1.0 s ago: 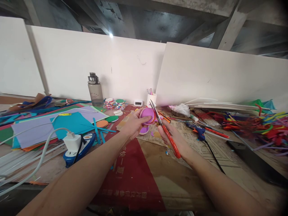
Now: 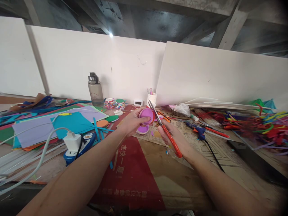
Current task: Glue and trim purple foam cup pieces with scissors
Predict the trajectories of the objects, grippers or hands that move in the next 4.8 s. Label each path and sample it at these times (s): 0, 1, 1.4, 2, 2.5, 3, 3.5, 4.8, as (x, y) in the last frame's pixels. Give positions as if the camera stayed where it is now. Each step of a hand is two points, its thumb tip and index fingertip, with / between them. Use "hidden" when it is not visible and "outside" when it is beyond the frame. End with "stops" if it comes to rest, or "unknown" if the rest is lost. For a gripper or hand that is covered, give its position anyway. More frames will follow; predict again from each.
left hand: (153, 119)/(151, 112) (151, 115)/(147, 111) (152, 116)/(148, 111) (152, 116)/(148, 111) (150, 115)/(146, 110) (152, 116)/(149, 110) stops

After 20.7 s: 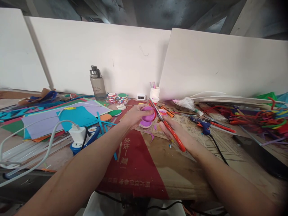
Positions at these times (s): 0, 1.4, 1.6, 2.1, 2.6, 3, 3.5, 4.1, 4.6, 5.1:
red-handled scissors: (167, 125) (176, 125) (176, 127) (177, 128) (171, 128) stops
round purple foam cup piece: (149, 113) (147, 116) (147, 119) (145, 121) stops
left hand: (157, 113)/(154, 109) (149, 111)/(146, 109) (147, 115)/(148, 111) (145, 117)/(148, 116) (145, 111)/(145, 110) (132, 100)/(131, 101) (145, 119)/(144, 117) (145, 117)/(143, 120) (145, 117)/(143, 119) (145, 111)/(143, 113)
right hand: (157, 126)/(163, 128) (164, 123)/(164, 122) (166, 127)/(167, 126) (169, 130)/(169, 128) (168, 125)/(169, 124) (166, 121)/(164, 123) (146, 140)/(148, 131) (145, 144)/(143, 137) (142, 167)/(135, 163) (159, 148)/(156, 156)

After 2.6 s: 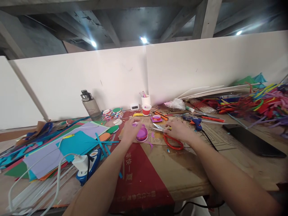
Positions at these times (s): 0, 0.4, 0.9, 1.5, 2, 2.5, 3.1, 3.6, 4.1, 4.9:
cup piece with square purple foam: (156, 119) (156, 119) (156, 119) (156, 119) (156, 119) (156, 119) (156, 121) (140, 116) (134, 119) (129, 120)
left hand: (140, 123)/(140, 122) (126, 117)/(125, 117) (142, 130)/(141, 128) (141, 128)/(140, 131) (142, 128)/(140, 131) (140, 123)/(139, 125) (143, 124)/(145, 124) (142, 118)/(138, 115) (131, 116)/(131, 116) (130, 117)/(126, 118)
right hand: (164, 131)/(165, 129) (161, 127)/(160, 129) (147, 151)/(148, 140) (146, 156)/(144, 149) (145, 181)/(139, 177) (156, 159)/(156, 167) (156, 122)/(157, 118) (147, 121)/(145, 119) (144, 121)/(142, 121) (174, 139)/(168, 130)

